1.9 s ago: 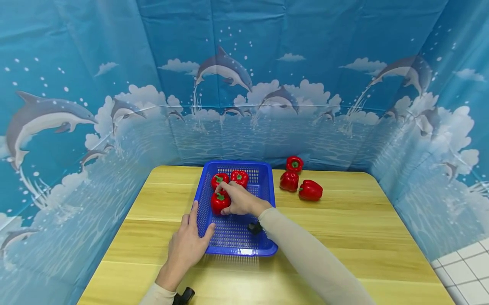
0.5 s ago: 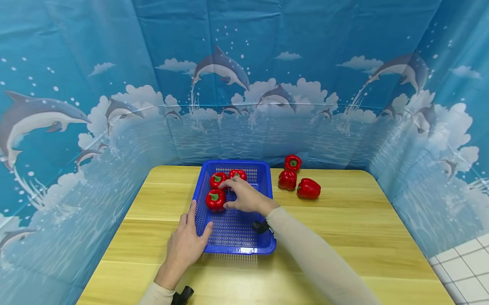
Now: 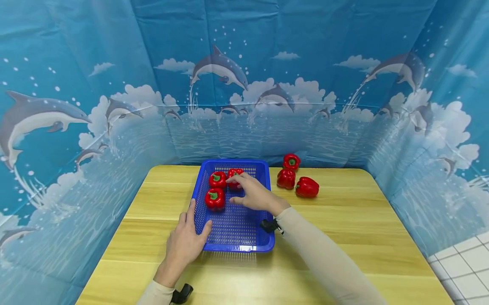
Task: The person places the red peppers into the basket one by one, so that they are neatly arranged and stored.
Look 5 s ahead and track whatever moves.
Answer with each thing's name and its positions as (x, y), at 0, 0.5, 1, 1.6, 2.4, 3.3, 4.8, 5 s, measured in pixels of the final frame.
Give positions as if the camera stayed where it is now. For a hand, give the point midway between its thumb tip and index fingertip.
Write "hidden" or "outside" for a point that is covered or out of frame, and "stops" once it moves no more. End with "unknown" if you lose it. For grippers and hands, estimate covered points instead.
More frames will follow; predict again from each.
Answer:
right hand: (236, 191) (244, 186) (262, 180) (291, 177) (305, 183) stops

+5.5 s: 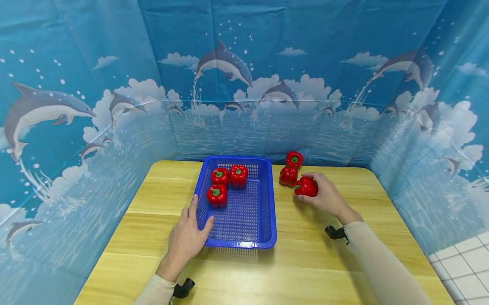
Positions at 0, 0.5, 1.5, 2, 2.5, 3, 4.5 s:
red bell pepper: (306, 188) (305, 188) (298, 188) (296, 187) (292, 186) (286, 184) (247, 177)
right hand: (308, 185) (307, 186) (302, 185) (299, 184) (296, 183) (289, 181) (251, 175)

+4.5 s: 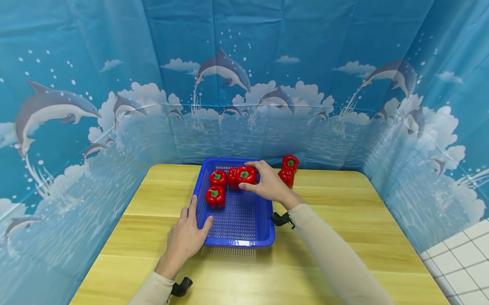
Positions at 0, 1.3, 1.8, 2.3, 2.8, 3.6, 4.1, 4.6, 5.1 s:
red bell pepper: (246, 177) (236, 191) (235, 197) stops
right hand: (249, 175) (241, 189) (241, 196) (242, 197) (247, 191) (282, 174) (290, 174) (290, 176) (291, 181)

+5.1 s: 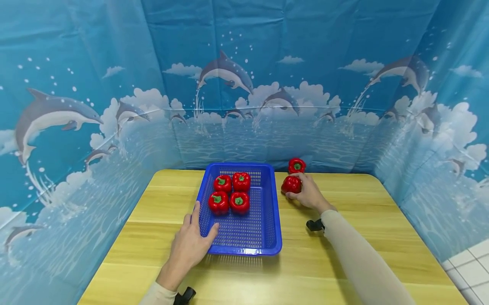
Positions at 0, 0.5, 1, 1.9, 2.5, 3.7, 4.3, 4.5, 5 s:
red bell pepper: (291, 185) (294, 187) (296, 188) (295, 192) (295, 193) (274, 184) (254, 192) (247, 196) (234, 204)
right hand: (297, 184) (300, 186) (302, 186) (298, 190) (297, 188) (278, 183) (255, 192) (248, 196) (236, 204)

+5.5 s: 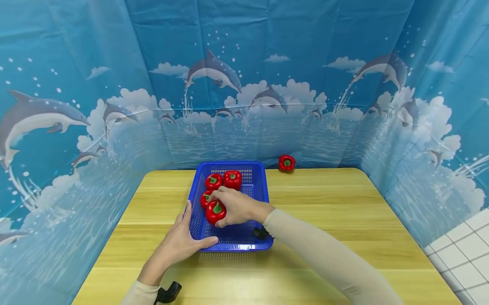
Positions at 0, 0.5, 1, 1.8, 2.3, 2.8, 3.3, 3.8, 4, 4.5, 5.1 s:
red bell pepper: (216, 212) (214, 220) (215, 222) (209, 223) stops
right hand: (219, 214) (218, 222) (219, 225) (218, 223) (220, 218) (237, 196) (267, 174) (285, 164) (289, 163) stops

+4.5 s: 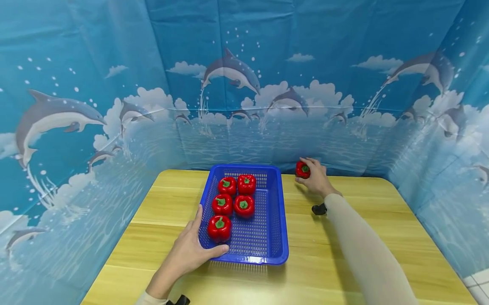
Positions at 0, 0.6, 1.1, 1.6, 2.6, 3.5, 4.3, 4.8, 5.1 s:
red bell pepper: (303, 169) (304, 173) (305, 175) (308, 178) (311, 183) (309, 180) stops
right hand: (306, 168) (307, 172) (308, 175) (313, 177) (315, 183) (314, 179) stops

